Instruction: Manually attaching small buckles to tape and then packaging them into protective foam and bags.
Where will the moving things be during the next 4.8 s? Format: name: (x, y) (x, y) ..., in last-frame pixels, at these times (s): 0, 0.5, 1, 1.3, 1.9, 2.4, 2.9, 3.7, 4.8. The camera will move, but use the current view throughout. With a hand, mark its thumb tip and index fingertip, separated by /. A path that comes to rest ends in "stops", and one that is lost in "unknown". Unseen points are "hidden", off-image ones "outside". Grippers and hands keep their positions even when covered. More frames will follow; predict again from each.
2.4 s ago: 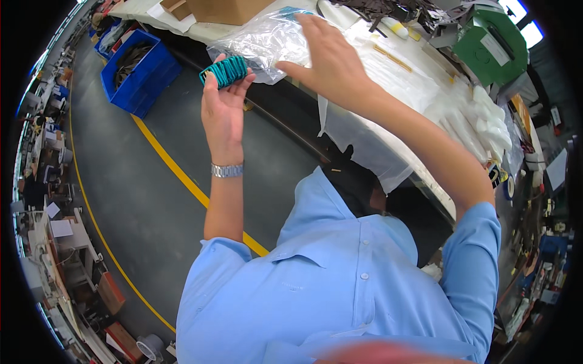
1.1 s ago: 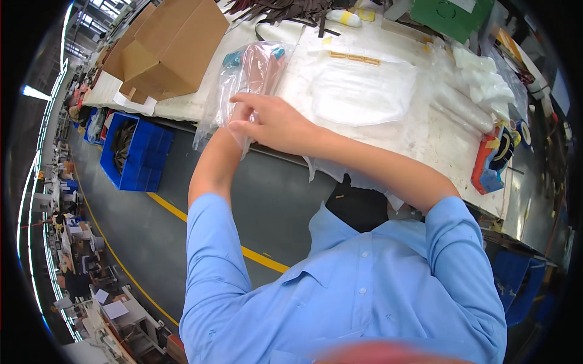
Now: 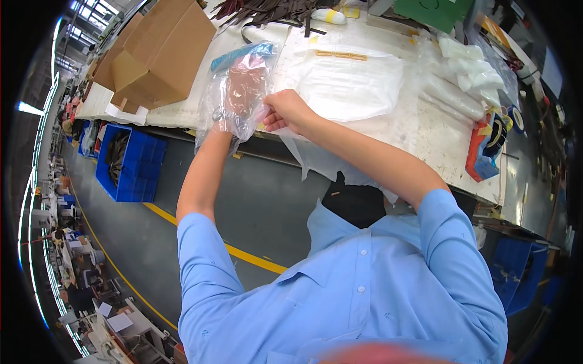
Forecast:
white foam wrapping sheet: (348, 93) (348, 93) (348, 93) (348, 93) (360, 106) (370, 118) (372, 123) (378, 118) (369, 119)
bunch of gold buckles: (341, 56) (341, 56) (341, 56) (341, 56) (349, 55) (349, 66) (346, 64) (354, 66) (354, 57)
left hand: (260, 72)/(253, 62) (262, 71)/(264, 63) (290, 151)/(294, 147) (351, 60)/(348, 56) (340, 49)/(338, 45) (341, 48)/(340, 45) (329, 62)/(328, 59) (348, 67)/(349, 61) (356, 61)/(356, 55)
right hand: (263, 101)/(262, 109) (277, 108)/(275, 119) (363, 125)/(361, 98) (361, 129)/(363, 108) (374, 124)/(369, 123) (386, 150)/(382, 146) (388, 164)/(386, 153) (391, 148)/(389, 137) (393, 133)/(392, 122)

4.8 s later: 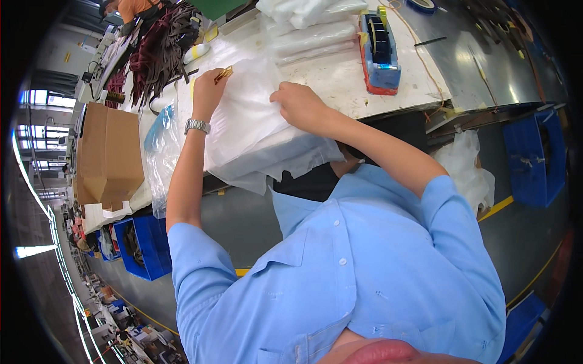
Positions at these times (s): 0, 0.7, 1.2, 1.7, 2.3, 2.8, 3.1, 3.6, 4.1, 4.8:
white foam wrapping sheet: (251, 118) (492, 169) (457, 172) (465, 185) (460, 173) stops
bunch of gold buckles: (223, 75) (290, 63) (314, 65) stops
white foam roll of buckles: hidden hidden hidden outside outside (248, 21) (257, 109) (256, 111) (251, 119) (253, 122)
thin craft knife: (480, 71) (480, 71) (480, 71) (480, 71) (480, 71) (472, 58) (471, 53) (406, 68) (259, 104) (256, 111)
left hand: (225, 77)/(224, 71) (291, 64)/(293, 56) (301, 68)/(307, 58) (297, 65)/(299, 57) outside (212, 39)/(212, 26) (235, 133)/(237, 114) (241, 133)/(235, 115) (238, 135)/(233, 131) (244, 130)/(241, 128)
right hand: (283, 111)/(277, 102) (494, 203)/(493, 201) (439, 192)/(439, 193) (444, 210)/(447, 210) (415, 152)/(412, 139) (468, 61)/(472, 58) (479, 56)/(482, 58) (415, 75)/(405, 69) (271, 100)/(276, 97) (267, 106)/(276, 104)

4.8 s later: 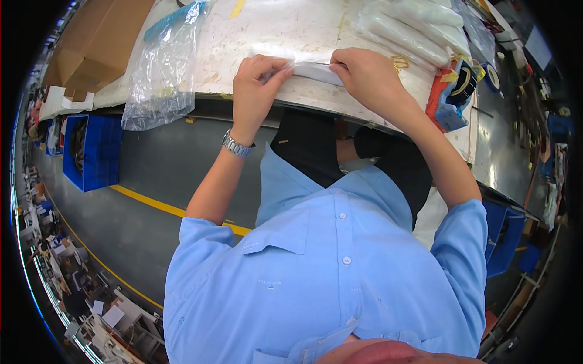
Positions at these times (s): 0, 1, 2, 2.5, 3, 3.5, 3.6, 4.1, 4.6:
white foam roll of buckles: (310, 71) (298, 69) (305, 66) (309, 63) (299, 68) (290, 61) (294, 54) (288, 47) (283, 48)
thin craft knife: (325, 64) (308, 67) (334, 57) (502, 178) (501, 167) (499, 156) stops
left hand: (291, 73)/(287, 69) (288, 76)/(288, 69) (285, 78)/(282, 68) (287, 71)/(291, 66) (284, 86)/(286, 83) (265, 65)/(272, 44) (262, 59)/(272, 40) (252, 31)/(243, 37) (255, 51)/(258, 37)
right hand: (334, 66)/(340, 69) (320, 69)/(322, 66) (345, 68)/(344, 71) (496, 178)/(493, 175) (500, 102)/(502, 90) (324, 71)/(312, 48) (323, 61)/(316, 41) (323, 40)/(322, 42) (316, 56)/(312, 40)

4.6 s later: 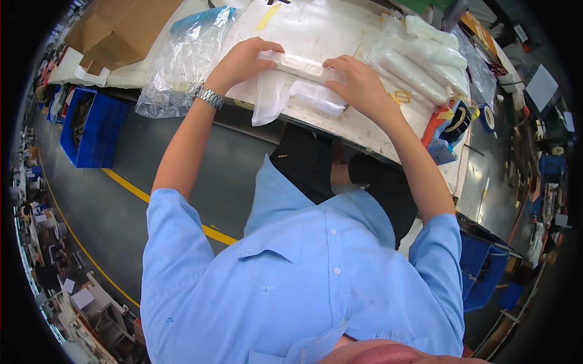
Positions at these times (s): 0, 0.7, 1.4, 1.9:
white foam roll of buckles: (299, 68) (305, 52) (308, 41) (309, 42)
left hand: (273, 65)/(278, 53) (290, 34)/(288, 34) (294, 34)/(297, 30) (257, 28)/(255, 29)
right hand: (328, 81)/(327, 65) (329, 54)/(327, 47) (334, 52)/(321, 44) (366, 100)/(363, 98)

